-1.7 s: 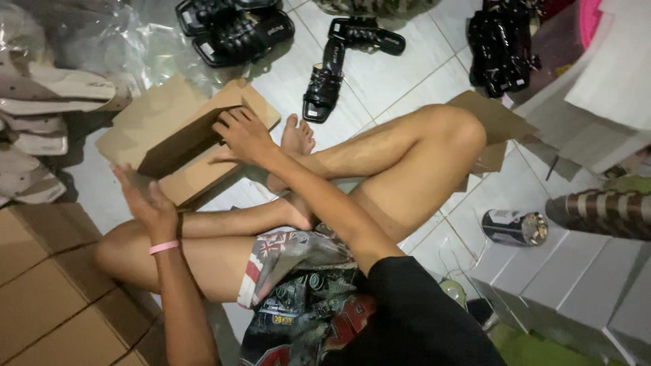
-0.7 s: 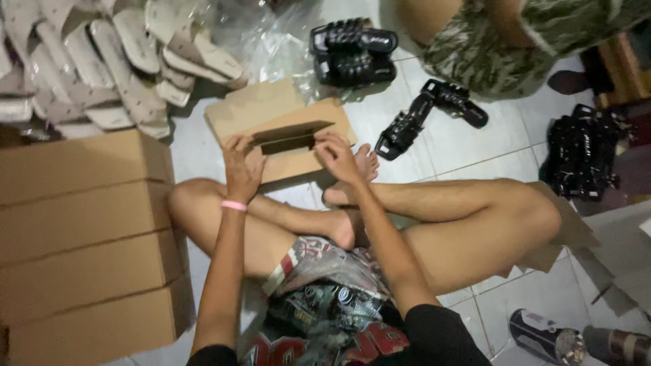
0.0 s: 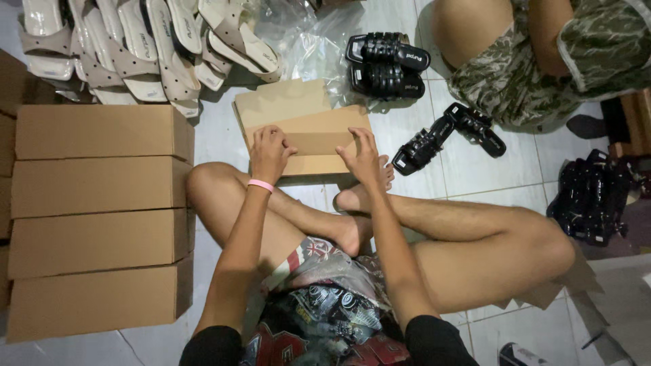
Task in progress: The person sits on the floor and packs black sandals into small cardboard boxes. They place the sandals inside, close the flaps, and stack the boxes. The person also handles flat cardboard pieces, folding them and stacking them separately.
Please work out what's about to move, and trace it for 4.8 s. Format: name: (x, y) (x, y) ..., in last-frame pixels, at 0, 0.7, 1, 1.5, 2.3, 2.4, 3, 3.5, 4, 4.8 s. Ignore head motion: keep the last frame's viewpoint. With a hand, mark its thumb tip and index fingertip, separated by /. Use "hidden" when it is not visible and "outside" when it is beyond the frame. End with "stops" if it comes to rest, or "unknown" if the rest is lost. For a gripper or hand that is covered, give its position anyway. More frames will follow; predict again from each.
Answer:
brown cardboard shoe box: (315, 150) (300, 152) (299, 143) (287, 124) (572, 124) (641, 159) (624, 245) (485, 265) (485, 265) hidden
brown cardboard shoe box: hidden hidden hidden hidden (303, 138) (303, 138) (335, 133) (334, 125) (343, 155) (325, 127)
left hand: (296, 150)/(285, 144) (252, 128)/(257, 135) (255, 118)/(259, 126) (245, 112)/(243, 116) (278, 171)/(269, 137) (284, 175)/(282, 147) (307, 164)/(315, 158) (303, 173)/(313, 158) (337, 195)/(343, 163) (289, 132)/(279, 107)
right hand: (341, 148)/(352, 129) (330, 181)/(329, 164) (338, 177)/(329, 173) (321, 163)/(317, 155) (525, 234)/(526, 225) (579, 276)/(582, 266) (563, 327)/(566, 319) (489, 322)/(503, 308) (372, 168)/(359, 167) (339, 132)/(349, 122)

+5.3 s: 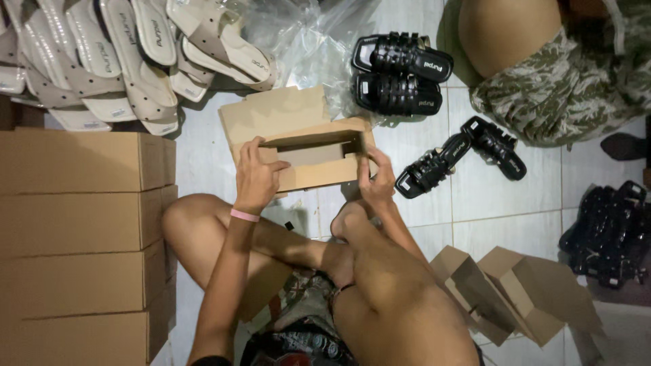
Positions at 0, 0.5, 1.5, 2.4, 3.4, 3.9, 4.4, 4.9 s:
brown cardboard shoe box: (313, 163) (308, 161) (314, 161) (289, 158) (289, 150) stops
black strappy sandal: (403, 58) (403, 58) (403, 58) (403, 58) (410, 80) (366, 137) (366, 134) (319, 143)
black strappy sandal: (398, 95) (398, 95) (398, 95) (398, 95) (395, 119) (371, 158) (371, 161) (384, 155)
left hand: (276, 171)/(285, 163) (274, 172)/(286, 167) (291, 165)/(280, 157) (228, 145)/(235, 144) (269, 180)/(248, 155) (327, 187)/(335, 162) (324, 189)/(334, 166) (279, 181)/(285, 163)
right hand: (359, 163)/(363, 153) (341, 168)/(342, 161) (343, 158)/(352, 132) (351, 142)/(360, 124) (403, 123)/(412, 116) (358, 167)/(366, 159) (359, 165)/(366, 156) (384, 170)/(413, 163)

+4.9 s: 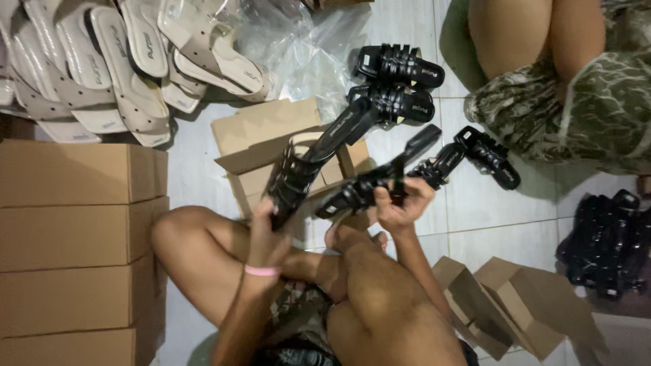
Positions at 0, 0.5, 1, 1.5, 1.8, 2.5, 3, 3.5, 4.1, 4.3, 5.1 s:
black strappy sandal: (313, 163) (288, 180) (293, 179) (295, 171) (283, 150) stops
black strappy sandal: (378, 175) (397, 191) (399, 199) (399, 200) (403, 164) (341, 169) (302, 167) (287, 168) (291, 169) (284, 171) (284, 169)
left hand: (274, 197)/(281, 179) (241, 195)/(242, 179) (259, 203)/(277, 169) (254, 194)/(272, 169) (322, 213)/(313, 174) (300, 206)/(296, 177) (261, 193)/(255, 171) (241, 195)/(242, 183) (242, 195)/(247, 164) (242, 193)/(242, 159) (251, 196)/(236, 166)
right hand: (380, 188)/(408, 181) (431, 209)/(454, 199) (430, 224)/(452, 210) (444, 214)/(445, 195) (426, 173)/(412, 159) (405, 172)/(373, 170) (334, 174)/(337, 152) (344, 178)/(338, 157) (343, 180)/(333, 152) (338, 177)/(326, 151) (317, 170)/(319, 150)

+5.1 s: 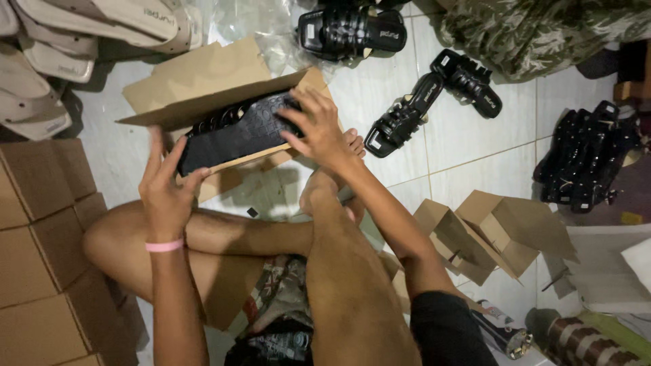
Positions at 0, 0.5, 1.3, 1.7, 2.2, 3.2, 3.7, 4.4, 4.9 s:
brown cardboard shoe box: (232, 130) (222, 138) (247, 146) (244, 142) (236, 146) outside outside stops
black strappy sandal: (242, 135) (229, 148) hidden hidden hidden hidden hidden hidden hidden
left hand: (207, 171)/(181, 138) (206, 175)/(150, 142) (230, 188)/(227, 169) (233, 185)/(237, 174) (221, 185)/(227, 173) outside outside (209, 198)/(226, 184) (208, 235)/(167, 222)
right hand: (281, 133)/(281, 110) (175, 110)/(129, 63) (278, 172)/(248, 155) (294, 165)/(262, 154) (280, 167)/(253, 148) (225, 266)/(203, 256) (231, 256)/(216, 241) (252, 234)/(239, 221) (302, 187)/(294, 166)

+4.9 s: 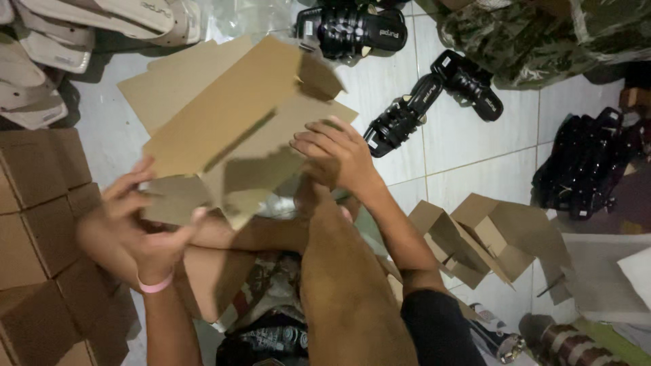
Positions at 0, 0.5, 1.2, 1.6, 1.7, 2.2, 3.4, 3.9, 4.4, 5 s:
brown cardboard shoe box: (244, 137) (239, 145) (248, 134) (249, 135) (250, 135) (243, 133) (244, 138) (232, 144) (226, 130) (230, 130)
left hand: (209, 209)/(168, 192) (181, 169)/(157, 149) (213, 164)/(225, 151) (211, 163)/(224, 153) (211, 163)/(224, 153) (209, 164)/(223, 155) (196, 154)/(184, 148) (153, 127)/(160, 125) (83, 160)/(111, 142) (105, 141)/(124, 136)
right hand: (303, 168)/(297, 146) (258, 125)/(283, 132) (269, 126)/(273, 121) (309, 113)/(320, 106) (303, 120)/(309, 109) (288, 146)/(285, 127) (286, 133)/(288, 105) (292, 155)/(281, 143) (321, 19)/outside (358, 3)/outside

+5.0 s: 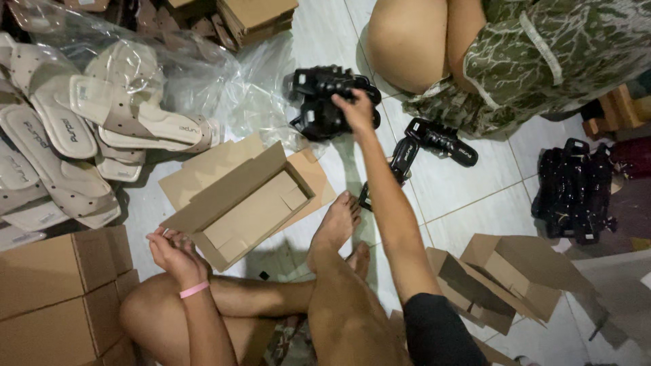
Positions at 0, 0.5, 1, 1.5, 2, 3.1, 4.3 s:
brown cardboard shoe box: (246, 210) (244, 211) (243, 208) (243, 211) (246, 212) (262, 197) (262, 197)
black strappy sandal: (336, 84) (388, 118) (385, 132) (374, 145) (385, 141) stops
black strappy sandal: (336, 114) (392, 154) (393, 164) (385, 174) (401, 168) stops
black strappy sandal: hidden (327, 82) (327, 82) (327, 82) (327, 82) (342, 176) (288, 194)
black strappy sandal: (310, 126) (310, 126) (310, 126) (310, 126) (310, 126) (334, 194) (302, 182)
left hand: (148, 236)/(162, 229) (165, 229)/(173, 228) (164, 227)/(173, 229) (173, 226)/(176, 226) (176, 231)/(176, 229) (292, 237)/(298, 214) (258, 244)/(266, 234)
right hand: (335, 98)/(347, 91) (387, 135)/(400, 127) (386, 148)/(402, 138) (372, 145)/(387, 130) (315, 96)/(332, 84) (334, 210)/(337, 205) (350, 216)/(368, 211)

